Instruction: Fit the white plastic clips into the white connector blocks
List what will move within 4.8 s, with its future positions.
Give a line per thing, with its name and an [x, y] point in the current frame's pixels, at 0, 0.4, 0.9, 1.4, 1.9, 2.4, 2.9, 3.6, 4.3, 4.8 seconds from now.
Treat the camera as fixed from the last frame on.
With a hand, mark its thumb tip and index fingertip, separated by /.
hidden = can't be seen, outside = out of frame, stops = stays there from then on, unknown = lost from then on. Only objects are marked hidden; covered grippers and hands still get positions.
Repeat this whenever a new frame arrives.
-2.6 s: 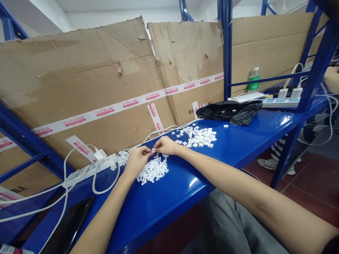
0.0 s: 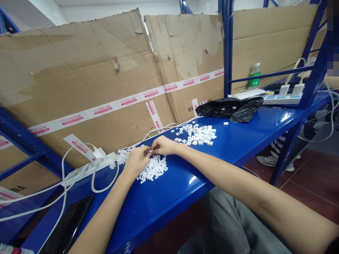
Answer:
white connector block: [151, 150] [149, 148] [146, 143] [147, 142] [148, 142] [147, 143] [147, 143] [148, 144] [148, 145] [126, 149]
left hand: [150, 153]/[153, 151] [150, 149]/[151, 150] [150, 144]/[149, 145] [150, 143]/[150, 144] [148, 142]/[149, 143] [148, 142]/[148, 144] [149, 143]/[149, 144] [154, 146]/[151, 147] [154, 147]/[152, 147] [128, 149]/[127, 152]
right hand: [153, 154]/[152, 155] [150, 150]/[148, 145] [146, 145]/[146, 144] [147, 144]/[146, 143] [150, 140]/[148, 143] [149, 141]/[148, 146] [149, 142]/[149, 146] [150, 148]/[146, 148] [150, 148]/[148, 149] [166, 140]/[165, 139]

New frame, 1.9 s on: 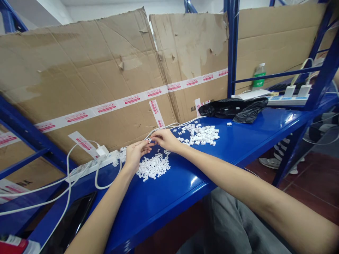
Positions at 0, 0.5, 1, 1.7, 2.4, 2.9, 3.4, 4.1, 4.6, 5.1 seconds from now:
white connector block: [150, 140] [150, 141] [150, 142] [151, 143] [151, 144] [129, 147] hidden hidden hidden hidden
left hand: [151, 140]/[151, 142] [151, 141]/[150, 143] [152, 141]/[151, 143] [157, 145]/[154, 146] [157, 146]/[154, 146] [131, 147]/[130, 150] [148, 145]/[147, 146] [166, 154]/[165, 157] [167, 155]/[164, 159] [163, 148]/[161, 153]
right hand: [153, 139]/[150, 141] [152, 140]/[151, 144] [152, 141]/[151, 145] [153, 146]/[149, 147] [152, 146]/[150, 148] [169, 139]/[168, 138] [172, 136]/[175, 133] [175, 135]/[177, 133] [176, 135]/[175, 132] [178, 135]/[174, 133]

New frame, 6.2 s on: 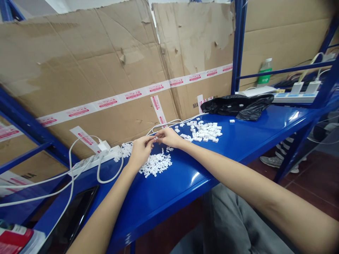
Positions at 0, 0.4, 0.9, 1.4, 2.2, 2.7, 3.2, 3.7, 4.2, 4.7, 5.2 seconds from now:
white connector block: [156, 138] [154, 139] [154, 138] [154, 139] [154, 139] [153, 138] [152, 138] [147, 140] [147, 139] [152, 140] [154, 140]
small white plastic clip: hidden hidden hidden hidden hidden hidden hidden [163, 150] [163, 151] [161, 145] [159, 139]
left hand: [154, 140]/[157, 139] [157, 141]/[153, 140] [158, 140]/[153, 140] [158, 141]/[152, 140] [158, 142]/[152, 141] [157, 140]/[153, 140] [156, 141]/[152, 142] [151, 142]/[146, 144] [150, 141]/[146, 143] [156, 142]/[151, 142] [157, 142]/[153, 142]
right hand: [156, 141]/[153, 140] [156, 141]/[151, 141] [155, 141]/[153, 138] [155, 140]/[151, 138] [156, 140]/[152, 139] [155, 139]/[151, 138] [155, 140]/[151, 140] [161, 143]/[160, 146] [163, 149]/[162, 149] [161, 146]/[164, 147] [159, 140]/[160, 140]

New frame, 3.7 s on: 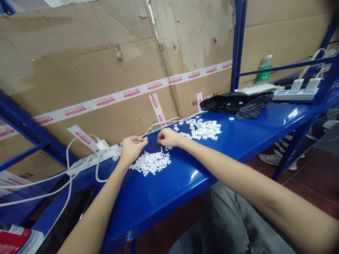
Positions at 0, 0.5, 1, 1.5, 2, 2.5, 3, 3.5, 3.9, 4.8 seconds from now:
white connector block: [146, 139] [145, 138] [150, 139] [152, 138] [154, 138] [153, 137] [154, 137] [153, 137] stops
small white plastic clip: [162, 149] [161, 149] [160, 144] [158, 138] [154, 138] [153, 135] [154, 135] hidden hidden hidden
left hand: [149, 141]/[145, 143] [148, 140]/[144, 142] [155, 140]/[150, 141] [156, 140]/[151, 141] [157, 141]/[153, 141] [158, 139]/[154, 140] [157, 137]/[153, 138] [154, 137]/[153, 138] [154, 137]/[152, 138] [156, 137]/[152, 134]
right hand: [159, 142]/[158, 144] [161, 148]/[161, 147] [160, 144]/[163, 145] [158, 138]/[159, 139] [152, 137]/[159, 140] [150, 135]/[156, 137] [154, 136]/[152, 136] [153, 135]/[151, 135] [153, 136]/[151, 136] [152, 136]/[152, 139]

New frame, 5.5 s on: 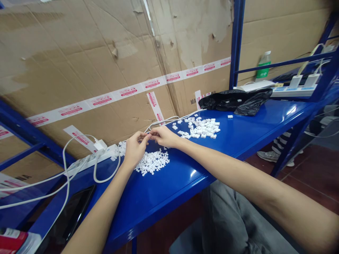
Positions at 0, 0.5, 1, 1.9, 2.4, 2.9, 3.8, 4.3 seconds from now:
left hand: [152, 135]/[150, 137] [149, 134]/[150, 138] [150, 135]/[150, 136] [122, 140]/[121, 143] [141, 137]/[141, 139] [148, 137]/[152, 142] [152, 143]/[144, 152] [155, 144]/[151, 151]
right hand: [151, 137]/[151, 141] [150, 137]/[150, 140] [149, 137]/[150, 141] [169, 131]/[170, 128] [171, 128]/[171, 127] [173, 127]/[178, 124] [176, 128]/[177, 125] [172, 126]/[172, 125]

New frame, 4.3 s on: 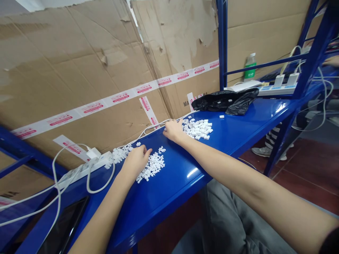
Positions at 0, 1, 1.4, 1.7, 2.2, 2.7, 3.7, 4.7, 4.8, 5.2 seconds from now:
small white plastic clip: hidden hidden hidden hidden hidden hidden hidden [153, 148] [153, 147] [144, 144]
left hand: [150, 149]/[146, 156] [151, 142]/[143, 156] [151, 142]/[145, 156] [148, 141]/[148, 152] [137, 136]/[137, 145] [132, 134]/[141, 140] [158, 150]/[161, 149] [154, 148]/[154, 150] [154, 148]/[153, 149] [146, 145]/[145, 142]
right hand: [166, 130]/[166, 128] [153, 143]/[149, 141] [152, 143]/[149, 140] [148, 145]/[145, 142] [152, 136]/[152, 134] [148, 142]/[148, 138] [155, 141]/[152, 140] [154, 141]/[151, 140] [153, 142]/[150, 141] [149, 146]/[147, 143]

